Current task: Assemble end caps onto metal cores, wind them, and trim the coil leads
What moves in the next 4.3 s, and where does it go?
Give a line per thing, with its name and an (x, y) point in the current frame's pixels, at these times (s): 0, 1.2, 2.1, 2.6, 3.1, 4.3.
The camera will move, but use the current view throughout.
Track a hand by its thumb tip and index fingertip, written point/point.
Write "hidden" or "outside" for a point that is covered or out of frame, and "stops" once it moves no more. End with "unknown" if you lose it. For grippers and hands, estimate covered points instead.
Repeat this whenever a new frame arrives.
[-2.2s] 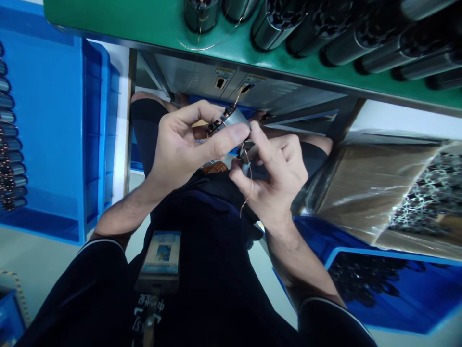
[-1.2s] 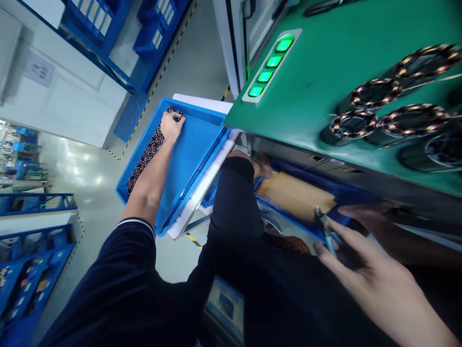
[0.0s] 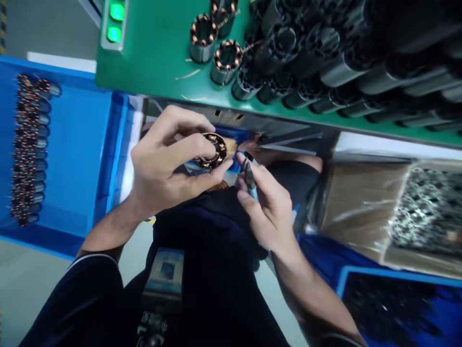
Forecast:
blue-handled wire cutters: (248, 174) (246, 179) (242, 177) (233, 164) hidden (252, 182)
copper-wound metal core: (210, 150) (215, 168) (231, 154) (59, 108) (16, 98) hidden
copper-wound metal core: (227, 61) (227, 61) (227, 61) (227, 61) (227, 61) (220, 168)
left hand: (234, 167)/(217, 163) (232, 177)/(218, 174) (249, 158)/(230, 165) (76, 109)/(66, 114) (44, 82)/(29, 96) (248, 180)/(224, 176)
right hand: (236, 190)/(233, 156) (226, 185)/(219, 169) (232, 177)/(236, 148) (224, 174)/(228, 153) unknown

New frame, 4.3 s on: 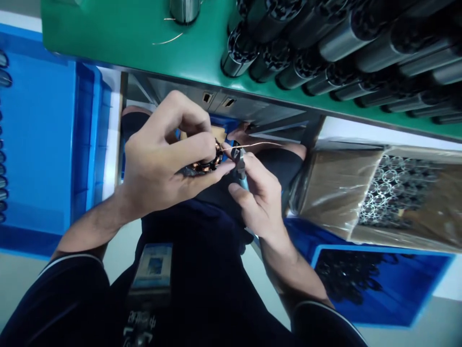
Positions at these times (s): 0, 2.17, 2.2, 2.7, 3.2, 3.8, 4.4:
blue-handled wire cutters: (240, 170) hidden hidden (216, 155) (222, 158) (233, 163) (234, 167)
copper-wound metal core: (206, 155) outside outside outside stops
copper-wound metal core: (185, 8) (185, 8) (185, 8) (185, 8) (191, 107) (195, 148) (193, 152)
left hand: (236, 167)/(210, 164) (8, 86)/outside (3, 83)/outside (149, 29)/outside (197, 113)/(191, 120) (212, 157)/(196, 157) (214, 161)/(197, 163)

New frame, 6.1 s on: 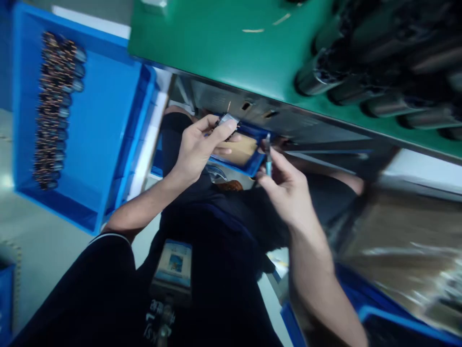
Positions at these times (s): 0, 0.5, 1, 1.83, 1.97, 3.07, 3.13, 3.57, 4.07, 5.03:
blue-handled wire cutters: (268, 157) (262, 162) (258, 166) (283, 187) (292, 194) (287, 191) (290, 179) (280, 185) (279, 183) (266, 163)
copper-wound metal core: (227, 126) (64, 108) (69, 93) (69, 93) (69, 93) hidden hidden hidden hidden hidden
copper-wound metal core: outside outside outside (270, 110) (259, 151) (251, 170) (248, 162) (274, 151) (274, 150) (63, 105)
left hand: (239, 120)/(225, 130) (83, 99)/(73, 107) (82, 80)/(57, 65) (279, 125)/(271, 128) (283, 177)/(260, 174) (281, 190)/(250, 180) (281, 183)/(248, 174) (311, 156)/(271, 162) (300, 138)/(268, 150) (81, 107)/(75, 114)

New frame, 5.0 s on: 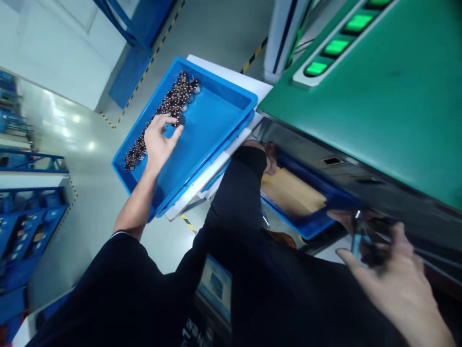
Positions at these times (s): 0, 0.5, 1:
blue-handled wire cutters: (367, 248) (354, 235) (374, 253)
copper-wound metal core: (177, 120) (166, 127) hidden
left hand: (189, 126)/(179, 127) (177, 126)/(167, 125) (281, 224)/(277, 222)

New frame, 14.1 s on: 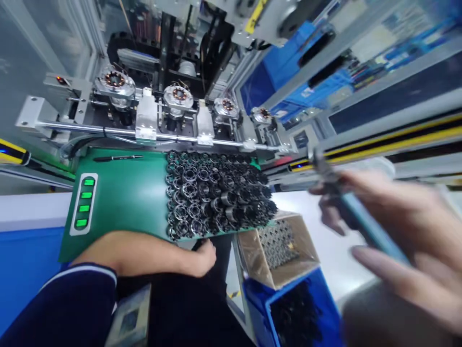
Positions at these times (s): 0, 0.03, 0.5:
blue-handled wire cutters: (335, 219) (335, 219) (267, 201)
left hand: (213, 270)/(215, 260) (213, 267)/(214, 257) (195, 280)/(194, 281)

